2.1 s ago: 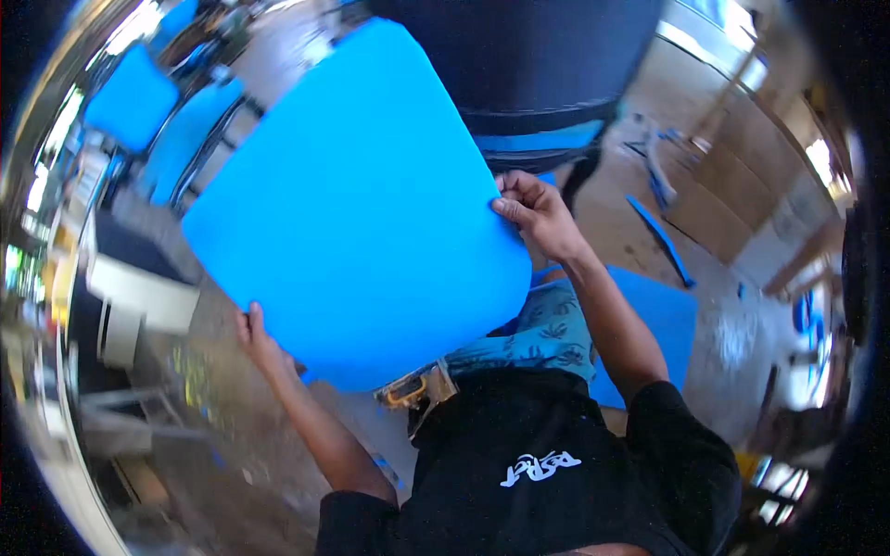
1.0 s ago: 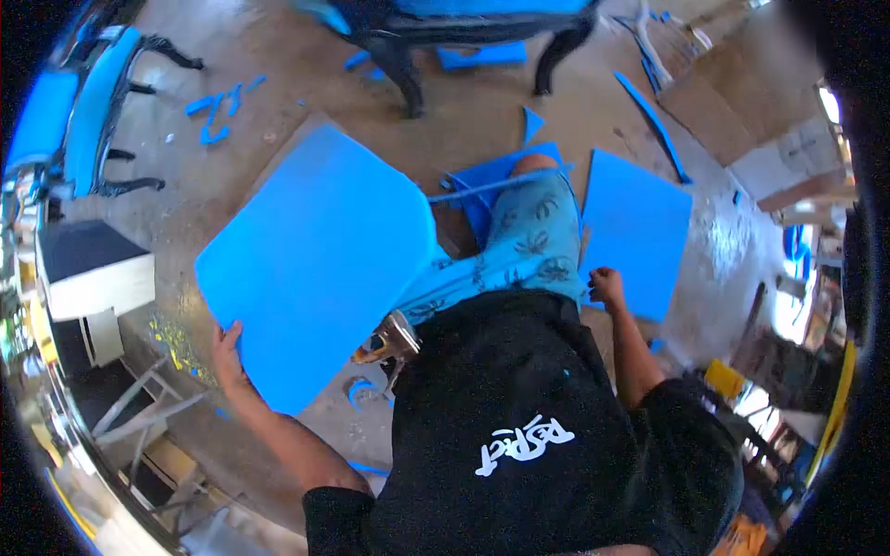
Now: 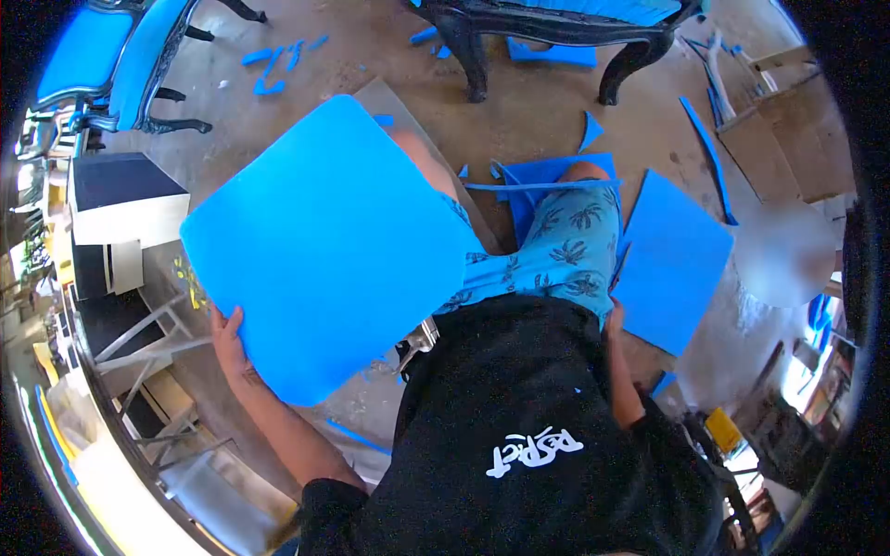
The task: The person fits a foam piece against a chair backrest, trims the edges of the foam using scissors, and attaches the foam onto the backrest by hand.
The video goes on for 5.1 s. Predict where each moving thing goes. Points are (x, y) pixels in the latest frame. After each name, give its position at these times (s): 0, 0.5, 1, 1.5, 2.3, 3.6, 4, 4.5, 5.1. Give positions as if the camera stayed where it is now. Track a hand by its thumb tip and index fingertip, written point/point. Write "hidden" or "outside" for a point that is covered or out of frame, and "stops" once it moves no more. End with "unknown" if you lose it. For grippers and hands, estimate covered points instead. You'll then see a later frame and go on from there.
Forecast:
large blue foam panel: (323, 250) (337, 252) (346, 254) (347, 254) (355, 248) (365, 242) stops
long metal scissors: (617, 275) (540, 282) (504, 273) (503, 264) (520, 268) (523, 264) (522, 258) (513, 249) (515, 247)
left hand: (239, 307)/(223, 286) (255, 306)/(240, 288) (264, 312)/(250, 292) (271, 314)/(257, 297) (282, 313)/(267, 296) (294, 306)/(274, 293) stops
right hand: (598, 295)/(598, 293) (573, 325)/(573, 333) (537, 328)/(546, 335) (530, 322)/(539, 329) (546, 331)/(553, 334) (548, 322)/(556, 327) (544, 318)/(554, 322) (541, 304)/(551, 309) (539, 292)/(543, 297)

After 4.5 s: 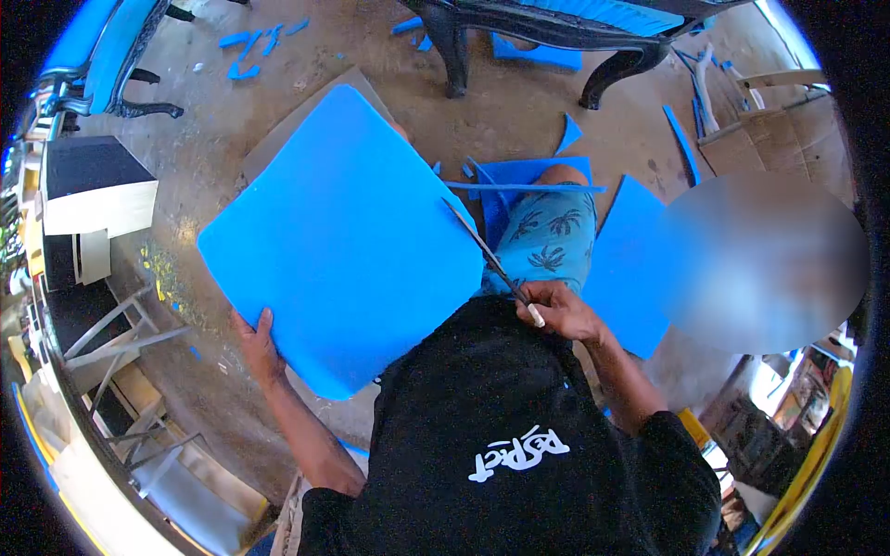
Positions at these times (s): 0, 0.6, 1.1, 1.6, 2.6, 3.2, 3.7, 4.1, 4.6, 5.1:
large blue foam panel: (338, 243) (338, 243) (344, 247) (339, 247) (376, 232) (378, 223) (384, 219) (392, 221) (399, 225) (398, 226)
long metal scissors: (495, 263) (494, 260) (495, 264) (489, 254) (512, 256) (514, 263) (507, 258) (510, 257) (505, 248) (499, 238)
left hand: (267, 310)/(245, 293) (265, 310)/(243, 296) (271, 312)/(245, 294) (265, 315)/(247, 297) (443, 323)/(412, 257) (468, 292)/(467, 249) (463, 308)/(475, 268) (473, 317)/(487, 280) (469, 315)/(488, 281) (470, 325)/(492, 292)
right hand: (517, 314)/(527, 319) (516, 302)/(519, 307) (516, 309)/(525, 315) (512, 296)/(519, 306) (536, 300)/(544, 309) (537, 307)/(545, 320) (519, 304)/(531, 314) (522, 301)/(531, 313) (515, 302)/(518, 314) (512, 291)/(513, 300)

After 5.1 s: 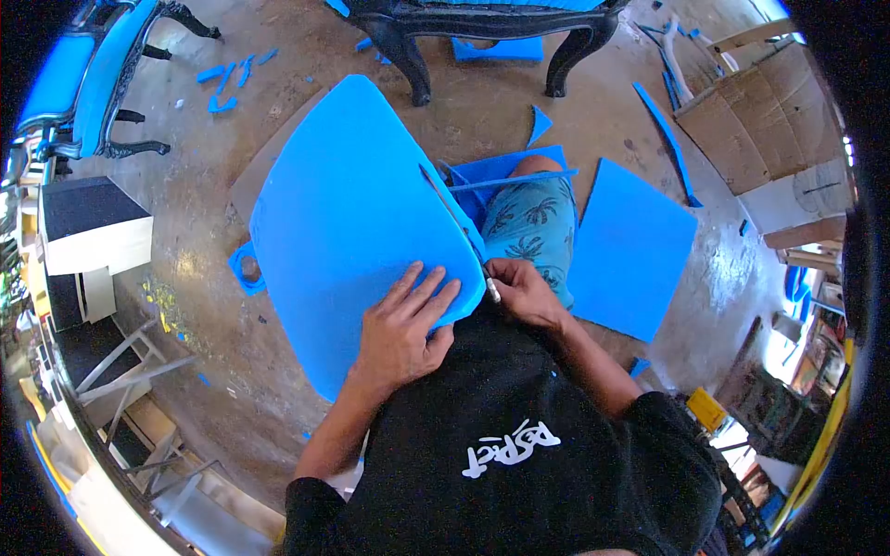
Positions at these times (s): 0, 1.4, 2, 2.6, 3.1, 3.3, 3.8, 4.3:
large blue foam panel: (357, 232) (353, 237) (354, 236) (348, 237) (375, 250) (371, 253) stops
long metal scissors: (464, 234) (445, 203) (436, 187) (439, 188) (436, 194) (431, 184) (421, 171) (412, 164)
left hand: (438, 320)/(454, 284) (431, 347)/(456, 309) (428, 352)/(453, 314) (430, 335)/(438, 291) (337, 84)/(328, 90) (336, 84)/(328, 89) (331, 82)/(325, 86) (324, 79)/(321, 80)
right hand: (483, 284)/(487, 293) (464, 253)/(469, 265) (456, 237)/(461, 252) (450, 250)/(447, 250) (458, 254)/(464, 263) (450, 241)/(450, 245) (443, 238)/(451, 247) (441, 216)/(451, 225)

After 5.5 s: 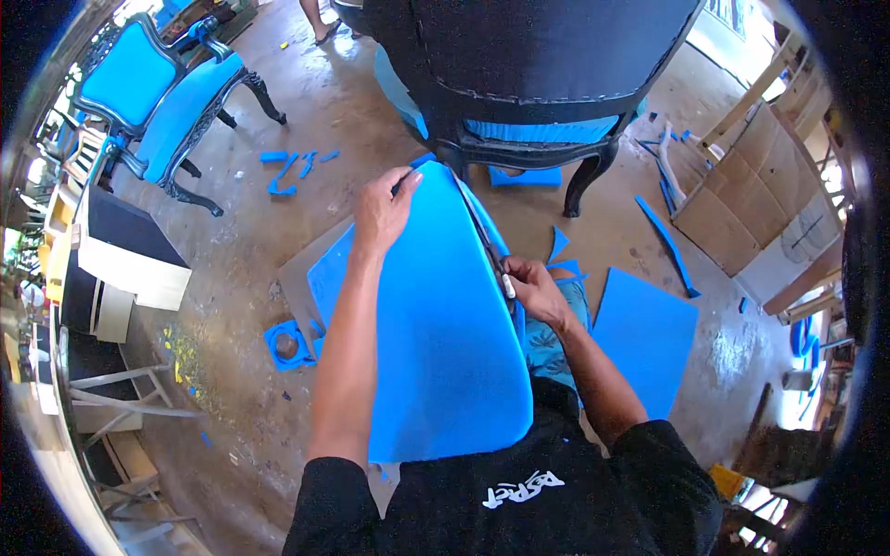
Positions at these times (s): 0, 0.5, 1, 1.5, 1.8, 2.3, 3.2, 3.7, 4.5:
large blue foam panel: (428, 322) (422, 319) (402, 305) (391, 251) (469, 282) (590, 68) outside outside outside
long metal scissors: (485, 239) (478, 230) (610, 314) (609, 355) (612, 349) stops
left hand: (418, 176)/(410, 172) (409, 174)/(400, 169) (376, 162)/(369, 146) (418, 81)/(405, 51) (591, 181)/(587, 111) (219, 128)/(226, 106) outside outside outside
right hand: (496, 276)/(502, 289) (489, 271)/(500, 282) (602, 335)/(599, 342) (595, 357)/(600, 351) (534, 272)/(536, 226) (723, 159)/(714, 130) outside outside outside/(720, 3)

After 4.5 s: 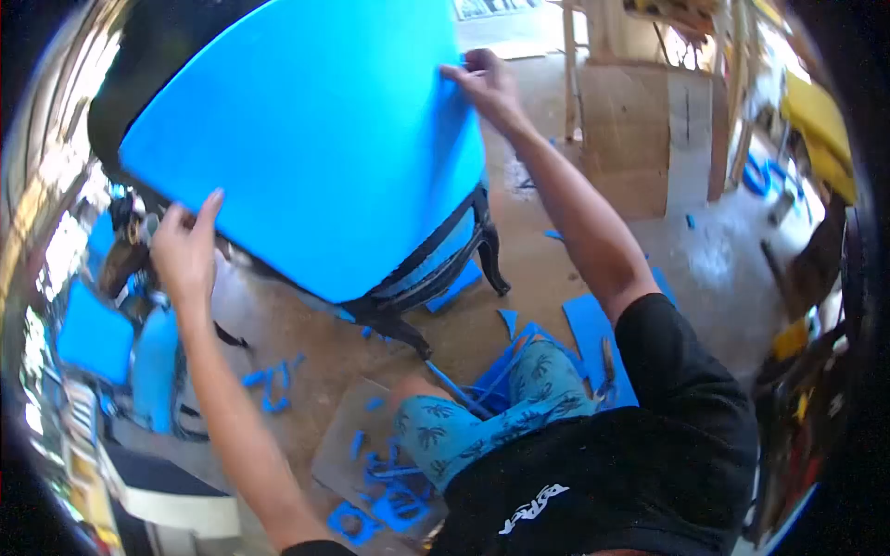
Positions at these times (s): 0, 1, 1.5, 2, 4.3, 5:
large blue foam panel: (327, 139) (346, 84) (318, 101) (368, 224) (346, 200) (363, 61)
left hand: (215, 196)/(198, 221) (190, 213)/(186, 234) (214, 195)/(192, 199) (287, 425)/(278, 422) (433, 334)/(428, 329) (299, 18)/outside
right hand: (440, 68)/(462, 62) (452, 80)/(464, 69) (444, 58)/(461, 28) (316, 135)/(349, 41) (346, 127)/(382, 45) (386, 86)/(390, 29)

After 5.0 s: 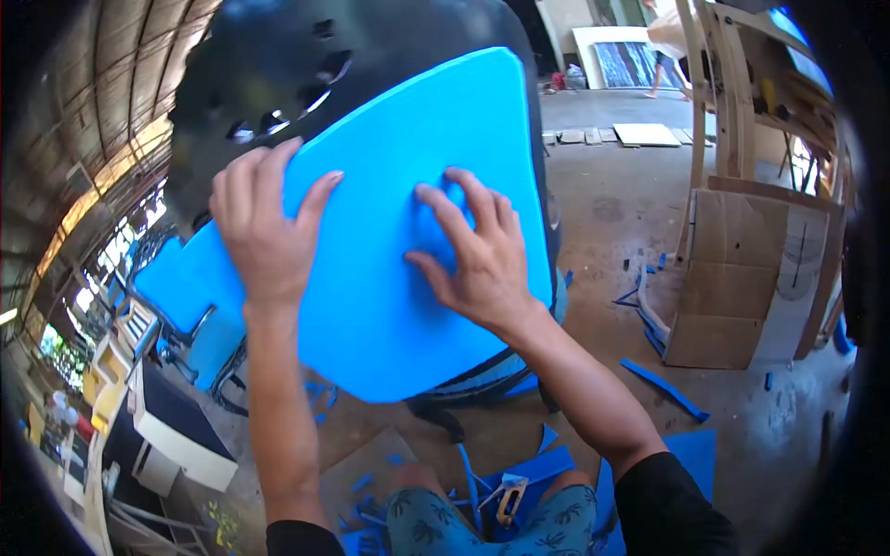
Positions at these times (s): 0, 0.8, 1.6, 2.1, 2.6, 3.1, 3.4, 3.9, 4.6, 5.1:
large blue foam panel: (389, 236) (457, 128) (400, 155) (390, 178) (273, 247) (275, 245) (285, 204) (296, 194) (266, 227) (264, 253)
left hand: (325, 175)/(294, 144) (335, 170)/(284, 160) (350, 155)/(311, 130) (353, 152)/(320, 127) (309, 149)/(291, 137) (238, 226)/(200, 212) (242, 222)/(201, 217) (234, 229)/(195, 238) (225, 233)/(190, 232) (211, 246)/(200, 251)
right hand: (425, 253)/(430, 191) (503, 103)/(521, 76) (511, 86)/(518, 90) (514, 81)/(520, 89) (376, 164)/(415, 88) (365, 182)/(411, 98) (359, 175)/(409, 87) (383, 139)/(376, 98) (384, 134)/(378, 102) (369, 128)/(367, 111)

